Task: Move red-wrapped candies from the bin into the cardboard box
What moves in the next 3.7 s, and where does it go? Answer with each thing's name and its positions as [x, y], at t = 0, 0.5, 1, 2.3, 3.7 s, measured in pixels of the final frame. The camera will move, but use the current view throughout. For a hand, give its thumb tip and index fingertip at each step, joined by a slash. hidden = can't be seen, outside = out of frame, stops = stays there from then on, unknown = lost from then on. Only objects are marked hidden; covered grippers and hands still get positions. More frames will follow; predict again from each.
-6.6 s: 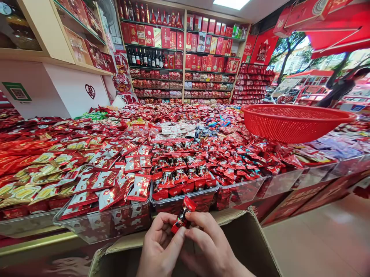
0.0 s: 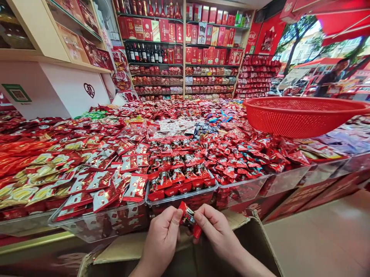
red and black wrapped candy: [189, 219] [185, 213] [190, 217] [186, 218] [183, 150]
left hand: [181, 211]/[179, 232] [171, 208]/[182, 211] [188, 225]/[185, 203] [190, 226]/[198, 215] [193, 234]/[197, 229]
right hand: [195, 213]/[197, 227] [196, 218]/[194, 214] [200, 208]/[199, 210] [193, 210]/[189, 213] [182, 153]/[181, 157]

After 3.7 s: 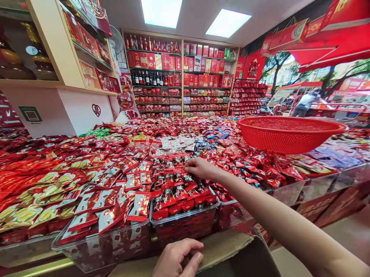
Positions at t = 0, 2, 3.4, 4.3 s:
red and black wrapped candy: hidden hidden [201, 241] [188, 238]
left hand: [200, 257]/[203, 251] [196, 243]/[199, 241] [197, 246]/[201, 270] [184, 249]/[187, 275]
right hand: [185, 170]/[185, 174] outside [206, 236]/[205, 240] [202, 261]/[194, 259]

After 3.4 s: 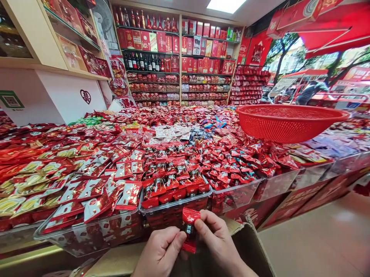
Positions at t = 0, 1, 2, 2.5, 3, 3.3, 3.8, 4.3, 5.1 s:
red and black wrapped candy: [190, 229] [176, 227] [170, 177] [169, 179] [169, 179] [172, 192] [176, 186] [166, 179] hidden
left hand: [186, 234]/[188, 255] [171, 238]/[174, 261] unknown
right hand: [195, 225]/[194, 228] [189, 248]/[180, 248] [171, 180]/[171, 184] [184, 256]/[184, 270] unknown

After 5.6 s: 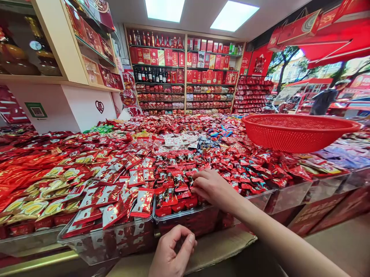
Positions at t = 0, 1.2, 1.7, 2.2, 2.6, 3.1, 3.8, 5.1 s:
red and black wrapped candy: hidden hidden [199, 260] [201, 236] [197, 234] [216, 197] [199, 165] hidden
left hand: [194, 235]/[195, 246] [198, 241]/[199, 251] [180, 234]/[197, 247] [191, 238]/[205, 250] [197, 243]/[190, 226] [198, 240]/[195, 248] [200, 244]/[198, 252] [182, 239]/[186, 240]

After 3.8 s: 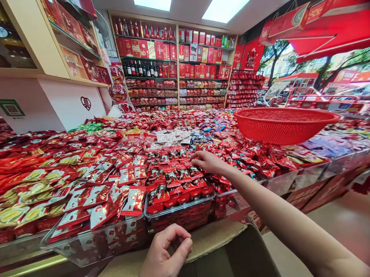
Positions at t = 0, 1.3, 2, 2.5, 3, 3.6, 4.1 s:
left hand: [192, 239]/[190, 247] [174, 235]/[178, 236] [98, 214]/[97, 198] [105, 210]/[110, 205] [111, 210]/[112, 200] [124, 189]/[129, 178] [123, 167]/[119, 162]
right hand: [192, 161]/[191, 161] [186, 263]/[182, 276] [133, 187]/[130, 179] [115, 169]/[112, 165] [122, 160]/[124, 161] [140, 183]/[142, 182] [134, 156]/[134, 152]

